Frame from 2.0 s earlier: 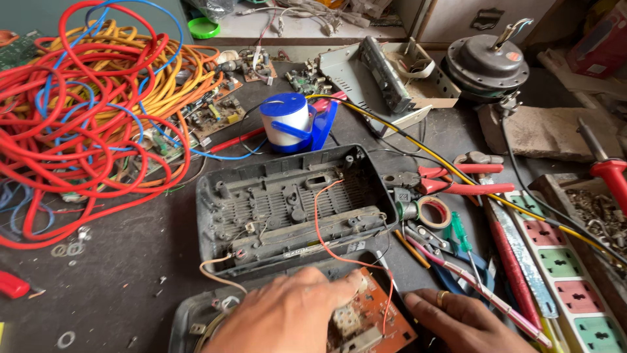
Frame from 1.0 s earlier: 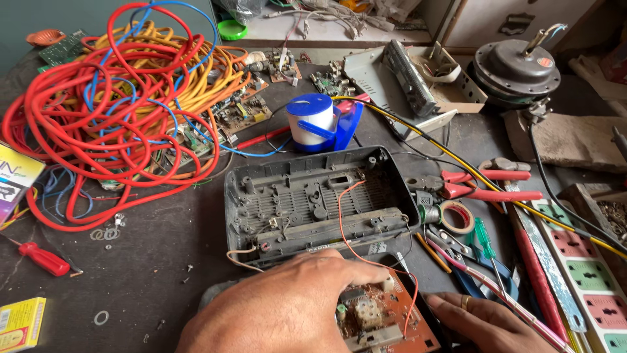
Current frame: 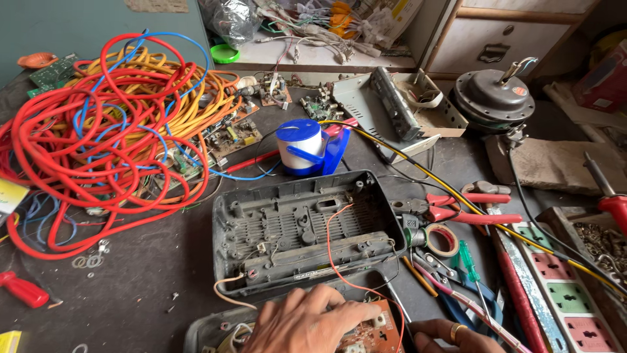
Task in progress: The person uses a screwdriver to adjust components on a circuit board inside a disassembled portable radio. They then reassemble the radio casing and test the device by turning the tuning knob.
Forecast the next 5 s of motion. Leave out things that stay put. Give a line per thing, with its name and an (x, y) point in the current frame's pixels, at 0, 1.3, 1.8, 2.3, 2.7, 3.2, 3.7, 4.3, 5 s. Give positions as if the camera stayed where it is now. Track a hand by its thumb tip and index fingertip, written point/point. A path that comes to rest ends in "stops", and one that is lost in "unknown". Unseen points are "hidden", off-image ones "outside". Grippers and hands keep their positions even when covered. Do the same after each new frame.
yellow-handled screwdriver: (398, 301) hidden hidden hidden (210, 250) (153, 277) (291, 313) outside (414, 305)
brown radio circuit board: (370, 333) (375, 327) (378, 324) (389, 315) (391, 321) (395, 328) (399, 335) stops
left hand: outside/(378, 307) (367, 345)/(372, 313) (373, 343)/(374, 316) (392, 335)/(385, 311) (390, 314)/(383, 303) (369, 316)/(365, 313) (384, 339)/(382, 313) (382, 338)/(390, 305) (391, 329)/(394, 305)

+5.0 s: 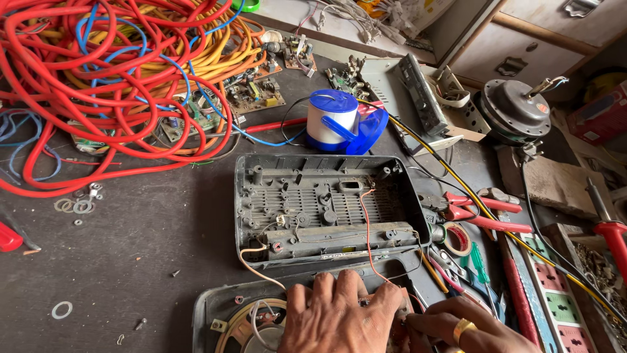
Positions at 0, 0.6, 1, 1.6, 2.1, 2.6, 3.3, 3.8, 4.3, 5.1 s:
yellow-handled screwdriver: (417, 297) (417, 297) (417, 297) (417, 297) (531, 290) (495, 310) (461, 315) (454, 322) (451, 329) (468, 319)
brown radio circuit board: (398, 324) (398, 324) (398, 324) (370, 331) (368, 334) (373, 341) stops
left hand: (392, 320)/(394, 296) (393, 323)/(395, 296) (393, 323)/(396, 299) outside/(371, 298) outside/(363, 292) outside/(369, 294) outside/(370, 296) outside/(372, 297) outside/(371, 296) outside/(370, 293)
right hand: (441, 336)/(418, 316) (438, 352)/(410, 322) outside/(399, 330) (464, 351)/(464, 333) (542, 316)/(535, 285) (496, 328)/(522, 269) (468, 332)/(470, 279) (446, 342)/(457, 275) (450, 349)/(446, 280) (448, 321)/(468, 266)

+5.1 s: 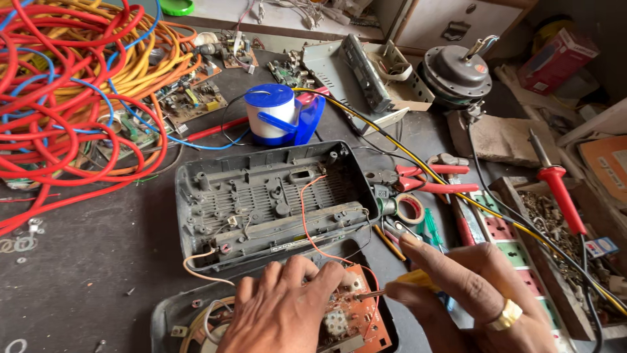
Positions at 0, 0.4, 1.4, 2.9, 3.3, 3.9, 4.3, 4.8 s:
yellow-handled screwdriver: (408, 281) (401, 280) (442, 263) hidden hidden hidden hidden hidden
brown radio circuit board: (351, 316) (352, 316) (351, 314) (330, 305) stops
left hand: (338, 331)/(340, 273) (339, 327)/(341, 273) (333, 329)/(341, 261) (139, 346)/(129, 315) (131, 325)/(114, 307) (138, 297)/(135, 295) (140, 315)/(139, 314) (134, 316)/(127, 320)
right hand: (399, 286)/(405, 234) (402, 288)/(403, 234) (442, 253)/(465, 209) (379, 321)/(347, 274) (384, 271)/(359, 266) (378, 286)/(351, 280) (386, 287)/(359, 286) (386, 285)/(362, 282)

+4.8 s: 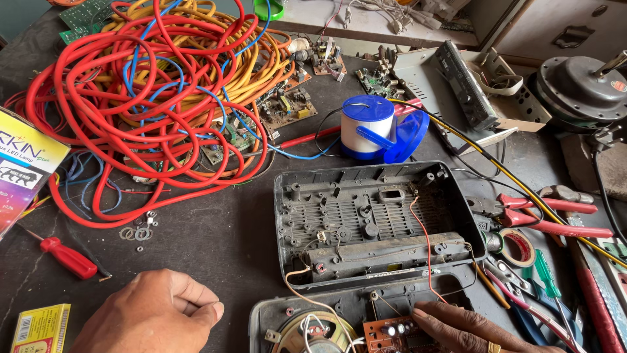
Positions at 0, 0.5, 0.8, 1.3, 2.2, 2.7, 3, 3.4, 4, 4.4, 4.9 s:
yellow-handled screwdriver: hidden hidden hidden hidden hidden hidden hidden (502, 343) outside outside outside
left hand: (213, 310)/(206, 311) (215, 310)/(208, 311) (207, 315)/(197, 307) (202, 345)/(199, 330) (220, 319)/(206, 312) (296, 308)/(285, 308) (331, 339)/(320, 325) (348, 344)/(342, 325) outside/(379, 316) outside/(417, 318) (338, 348)/(350, 307)
right hand: (460, 322)/(429, 312) (459, 314)/(429, 306) (462, 311)/(430, 304) (461, 313)/(424, 302) (468, 316)/(426, 299) (472, 339)/(427, 291) (524, 305)/(519, 289) (488, 341)/(480, 306) (467, 348)/(457, 316) outside (448, 343)/(444, 321)

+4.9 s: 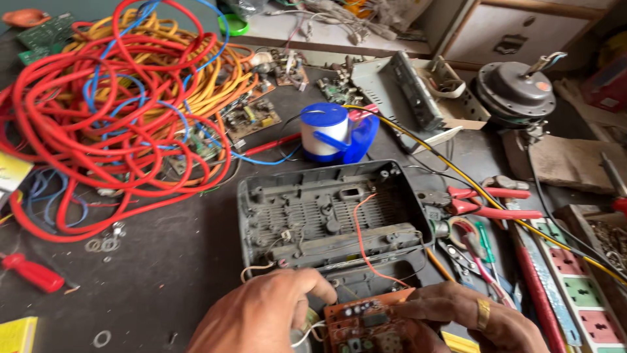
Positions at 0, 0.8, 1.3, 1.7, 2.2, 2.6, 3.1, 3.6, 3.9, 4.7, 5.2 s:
green-handled screwdriver: (486, 245) (486, 245) (486, 245) (486, 245) (486, 245) (486, 245) (486, 245) (541, 211) (461, 256) (364, 285) (360, 286)
brown radio circuit board: (370, 324) (367, 324) (374, 324) (375, 325) (371, 329) (346, 330) (370, 334) stops
left hand: (308, 340)/(320, 301) (317, 322)/(314, 306) (325, 312)/(312, 304) (329, 312)/(313, 303) (330, 316)/(312, 300) (326, 317)/(312, 298) (321, 313)/(315, 311) (313, 319)/(312, 315) (316, 318)/(313, 315) stops
right hand: (410, 325)/(405, 305) (366, 324)/(342, 304) (356, 323)/(343, 300) (359, 329)/(344, 305) (356, 329)/(347, 308) (353, 327)/(349, 312) (504, 236)/(510, 222) (539, 224)/(536, 213) (487, 255)/(506, 208) (384, 293)/(396, 260) (379, 296)/(388, 259)

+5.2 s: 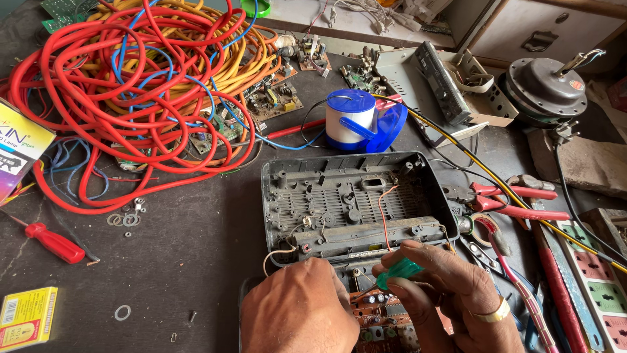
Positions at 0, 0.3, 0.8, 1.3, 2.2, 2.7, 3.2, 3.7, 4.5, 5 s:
green-handled screwdriver: (394, 275) (392, 274) (393, 275) (385, 287) (371, 294) (369, 297) hidden hidden hidden hidden
left hand: (333, 310)/(331, 299) (335, 309)/(332, 300) (334, 297)/(325, 292) (339, 301)/(328, 293) (335, 289)/(329, 288) (338, 290)/(330, 285) (342, 295)/(331, 286) (338, 293)/(331, 288) (337, 297)/(332, 291) (342, 306)/(333, 294)
right hand: (399, 288)/(412, 251) (400, 288)/(416, 248) (399, 288)/(415, 245) (382, 299)/(390, 261) (389, 311)/(375, 258) (392, 321)/(374, 271) (382, 335)/(365, 279) (369, 301)/(358, 259) (377, 313)/(358, 270) (364, 313)/(346, 266)

